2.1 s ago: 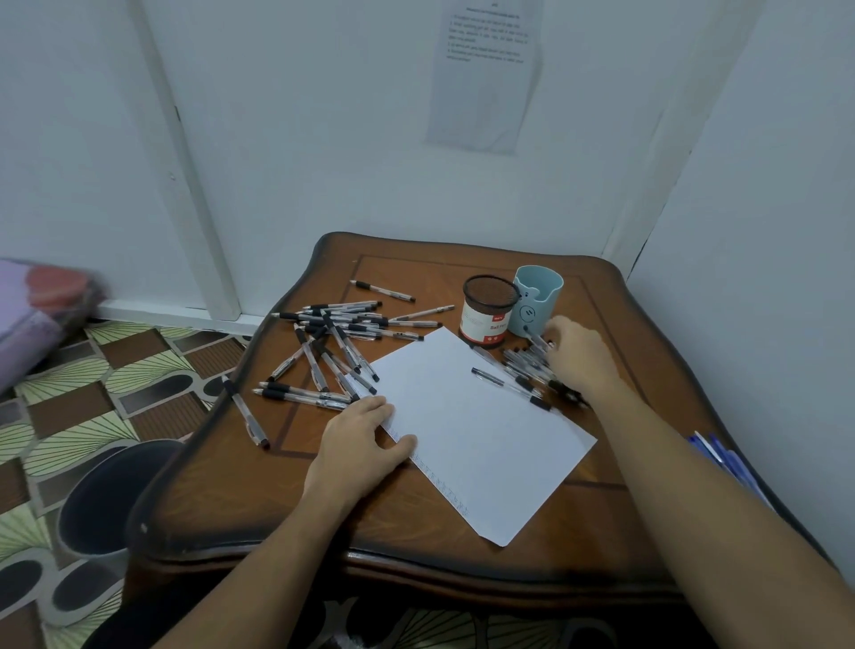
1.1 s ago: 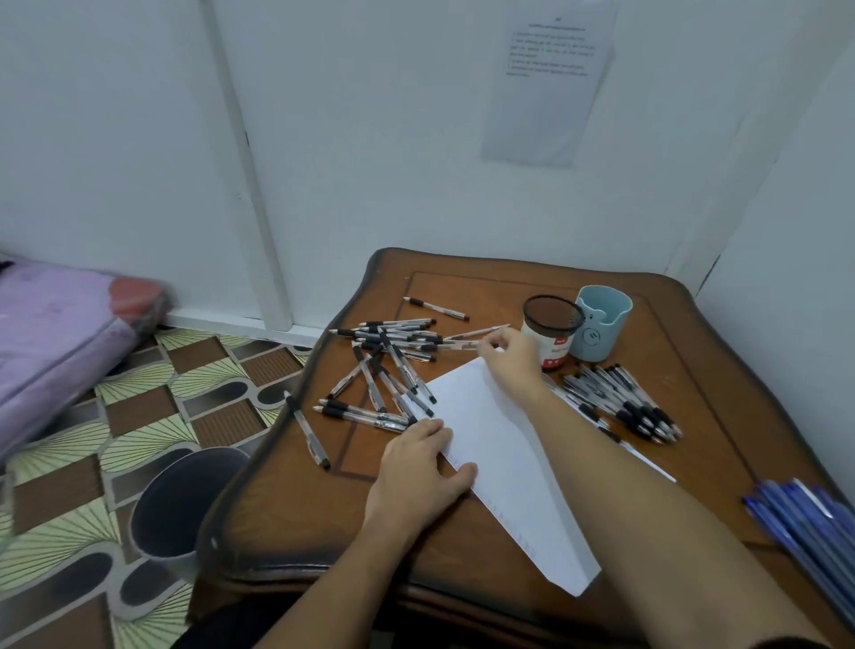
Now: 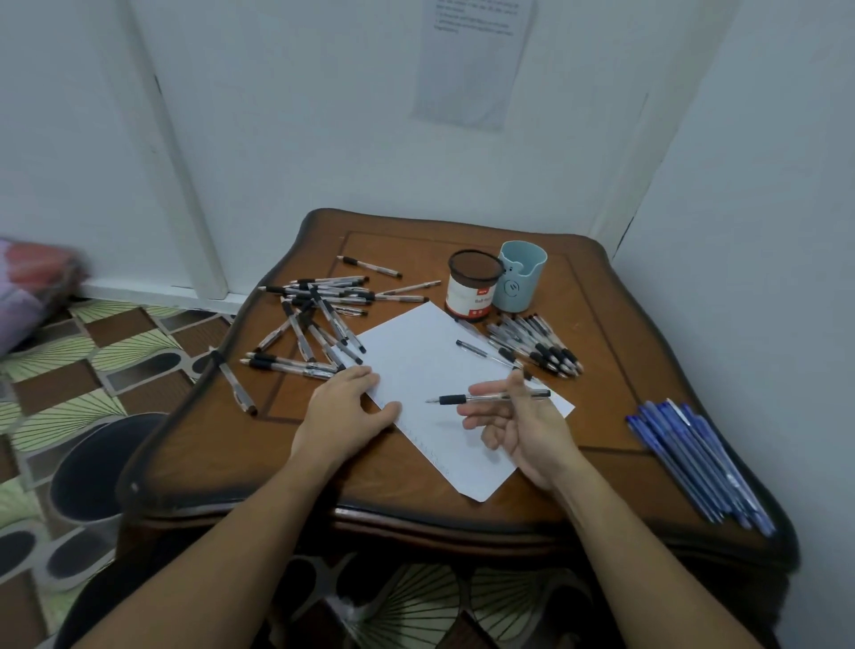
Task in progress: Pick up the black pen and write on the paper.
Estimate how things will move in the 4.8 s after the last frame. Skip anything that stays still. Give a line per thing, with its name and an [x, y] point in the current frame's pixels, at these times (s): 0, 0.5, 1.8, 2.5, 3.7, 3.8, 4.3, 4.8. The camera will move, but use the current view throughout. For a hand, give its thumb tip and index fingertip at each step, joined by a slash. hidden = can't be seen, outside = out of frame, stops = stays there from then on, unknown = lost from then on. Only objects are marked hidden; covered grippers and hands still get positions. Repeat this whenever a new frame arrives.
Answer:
black-grip clear pen: [489, 397] [503, 435] [502, 435] [504, 434] [505, 377] [524, 339] [540, 331] hidden
right hand: [505, 371]/[471, 393] [449, 439]/[478, 455] [460, 441]/[493, 455] [464, 439]/[496, 450] [502, 379]/[483, 358] [520, 344]/[507, 320] [541, 317]/[538, 319] [421, 305]/[422, 283]

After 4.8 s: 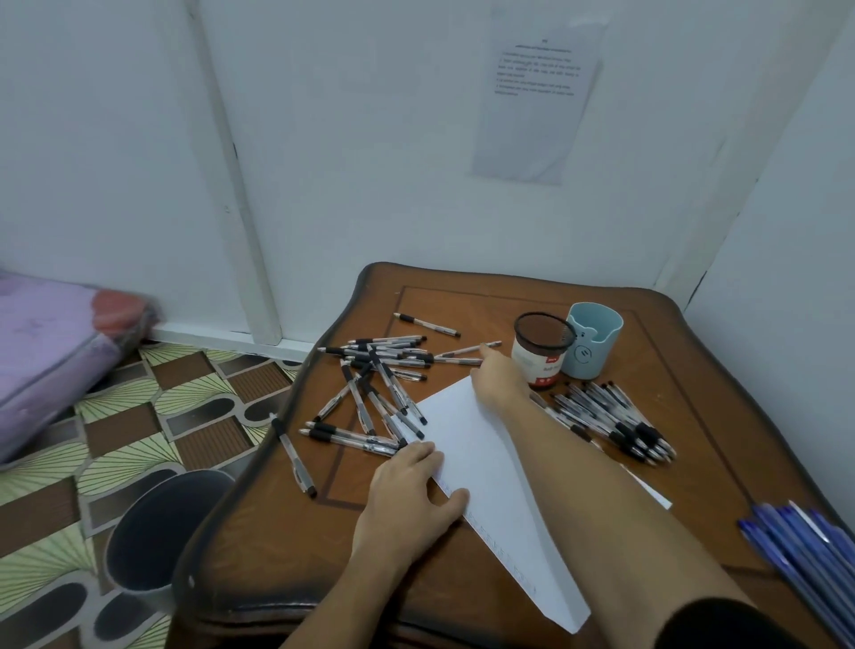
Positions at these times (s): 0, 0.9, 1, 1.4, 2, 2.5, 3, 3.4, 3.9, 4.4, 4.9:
black-grip clear pen: [454, 360] [528, 388] [553, 421] [600, 462] [636, 534] [602, 550] [595, 552] [594, 552] [599, 553] [600, 554] [622, 539]
right hand: [484, 371]/[484, 346] [564, 363]/[560, 357] [588, 372]/[576, 353] [584, 388]/[573, 374] [572, 502]/[568, 517] [522, 544]/[554, 565] [537, 559]/[579, 576] [539, 557]/[577, 575] [545, 558]/[582, 574] [548, 560]/[586, 574] [554, 527]/[579, 553]

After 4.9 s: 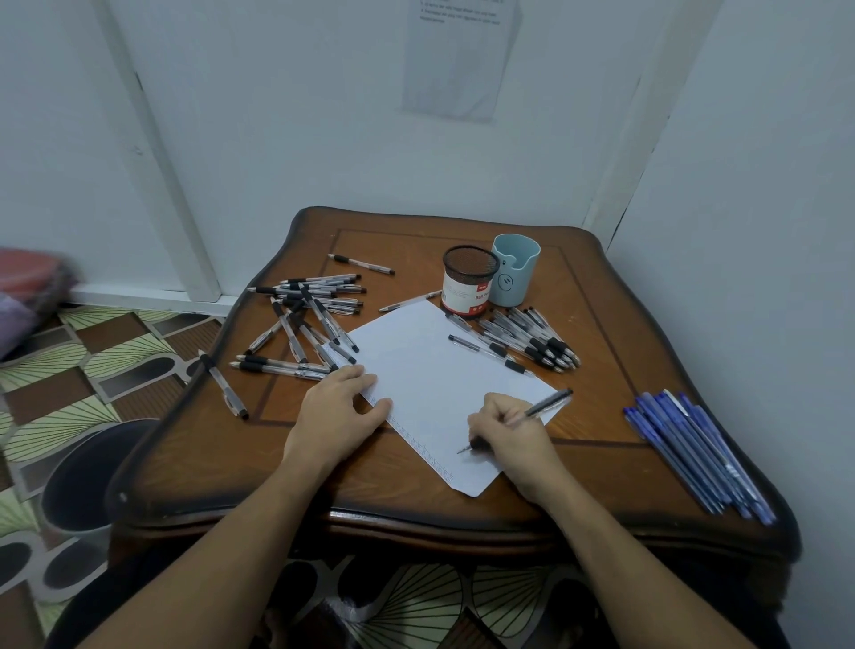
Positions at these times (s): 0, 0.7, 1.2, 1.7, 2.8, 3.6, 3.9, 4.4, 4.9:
black-grip clear pen: [517, 420] [497, 401] [538, 330] hidden hidden hidden hidden hidden hidden
black-grip clear pen: [326, 321] [326, 321] [326, 321] [326, 321] [514, 360] [503, 434] stops
right hand: [466, 422]/[484, 438] [489, 384]/[462, 386] [534, 325]/[531, 325] [382, 335]/[379, 340] [496, 310]/[487, 310] [438, 429]/[471, 455] [449, 450]/[482, 463] [450, 447]/[483, 459] [454, 447]/[487, 456]

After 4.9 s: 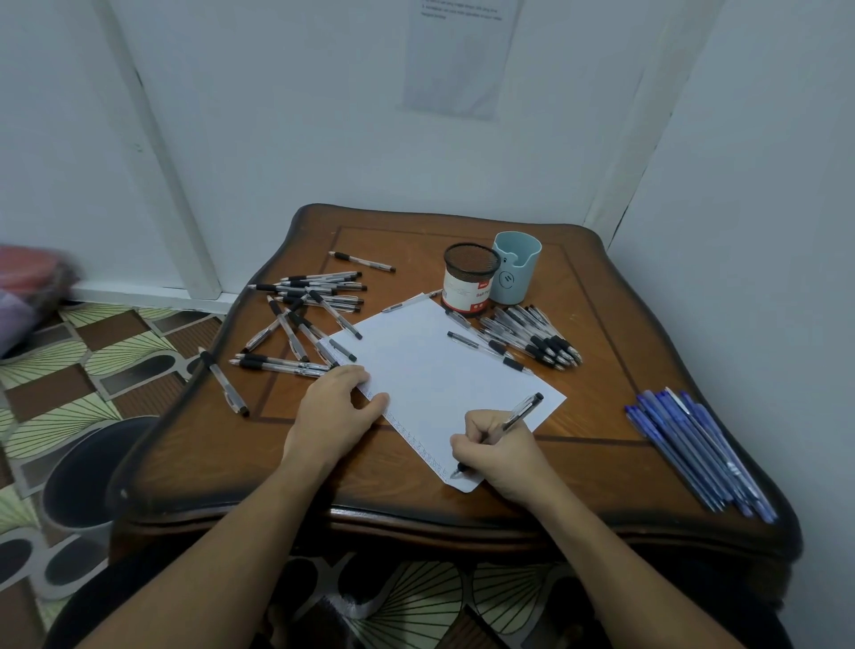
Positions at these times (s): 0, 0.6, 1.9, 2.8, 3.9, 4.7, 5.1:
black-grip clear pen: [500, 434] [500, 432] [499, 388] hidden hidden hidden hidden
black-grip clear pen: [339, 316] [339, 316] [339, 316] [339, 316] [509, 348] [515, 417] [506, 437]
right hand: [455, 445]/[488, 454] [457, 443]/[491, 453] [492, 371]/[474, 375] [412, 321]/[406, 324] [498, 293]/[496, 284] [475, 385]/[473, 425] [453, 445]/[487, 461]

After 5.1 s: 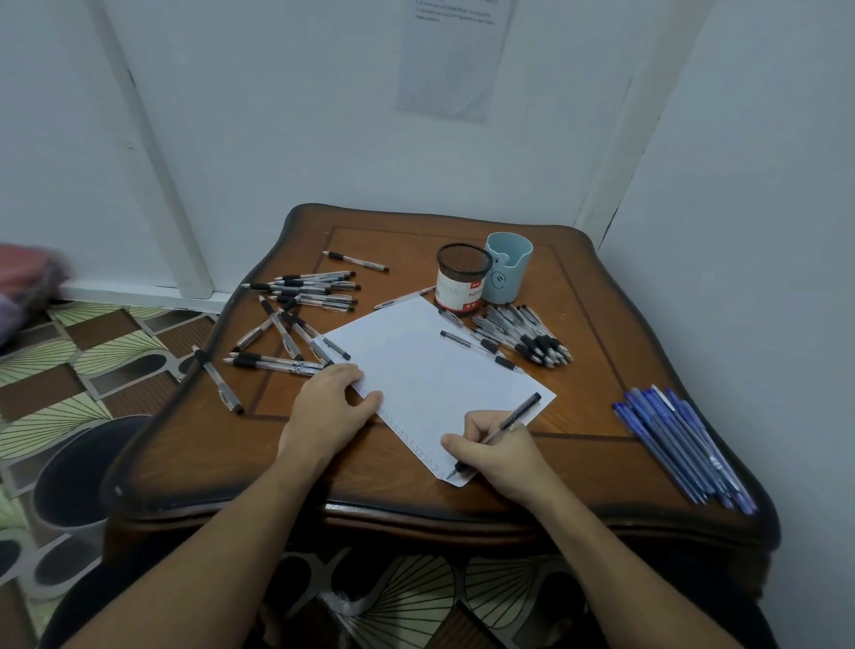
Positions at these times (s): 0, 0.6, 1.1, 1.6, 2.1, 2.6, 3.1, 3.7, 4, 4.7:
black-grip clear pen: [497, 432] [496, 431] [494, 433] [496, 431] [499, 428] [498, 409] [505, 316] [522, 321] hidden hidden
black-grip clear pen: [326, 340] [326, 340] [326, 340] [326, 340] [326, 340] [326, 340] [326, 340] [326, 340] [326, 340] [376, 319]
left hand: [378, 387]/[361, 366] [380, 387]/[362, 366] [378, 387]/[362, 367] [379, 387]/[362, 365] [379, 387]/[361, 366] [380, 386]/[362, 366] [379, 386]/[362, 364] [378, 383]/[363, 359] [377, 381]/[360, 362] [382, 408]/[371, 378]
right hand: [446, 441]/[479, 457] [453, 443]/[482, 454] [451, 445]/[486, 454] [456, 444]/[487, 457] [458, 435]/[488, 451] [494, 371]/[474, 392] [508, 316]/[497, 300] [517, 306]/[519, 299] [428, 324]/[420, 327] [395, 300]/[392, 299]

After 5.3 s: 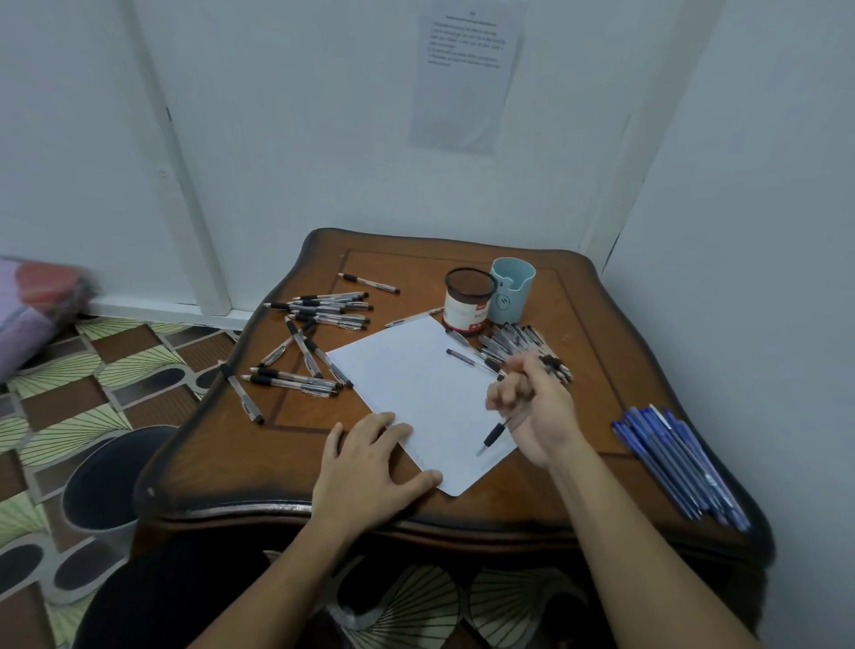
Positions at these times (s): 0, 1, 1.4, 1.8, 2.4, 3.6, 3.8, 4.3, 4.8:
black-grip clear pen: [512, 415] [498, 452] [492, 454] [500, 449] [501, 449] [499, 451] [501, 451] [512, 439] [504, 427]
left hand: [438, 467]/[413, 424] [438, 482]/[413, 423] [439, 482]/[413, 424] [439, 481]/[413, 423] [439, 482]/[413, 423] [438, 481]/[413, 422] [440, 481]/[412, 423] [439, 480]/[413, 422] [437, 483]/[425, 444]
right hand: [527, 351]/[509, 367] [452, 455]/[484, 467] [455, 461]/[486, 470] [460, 456]/[485, 468] [462, 454]/[491, 468] [465, 456]/[495, 466] [465, 457]/[495, 467] [519, 393]/[489, 417] [503, 405]/[480, 395]

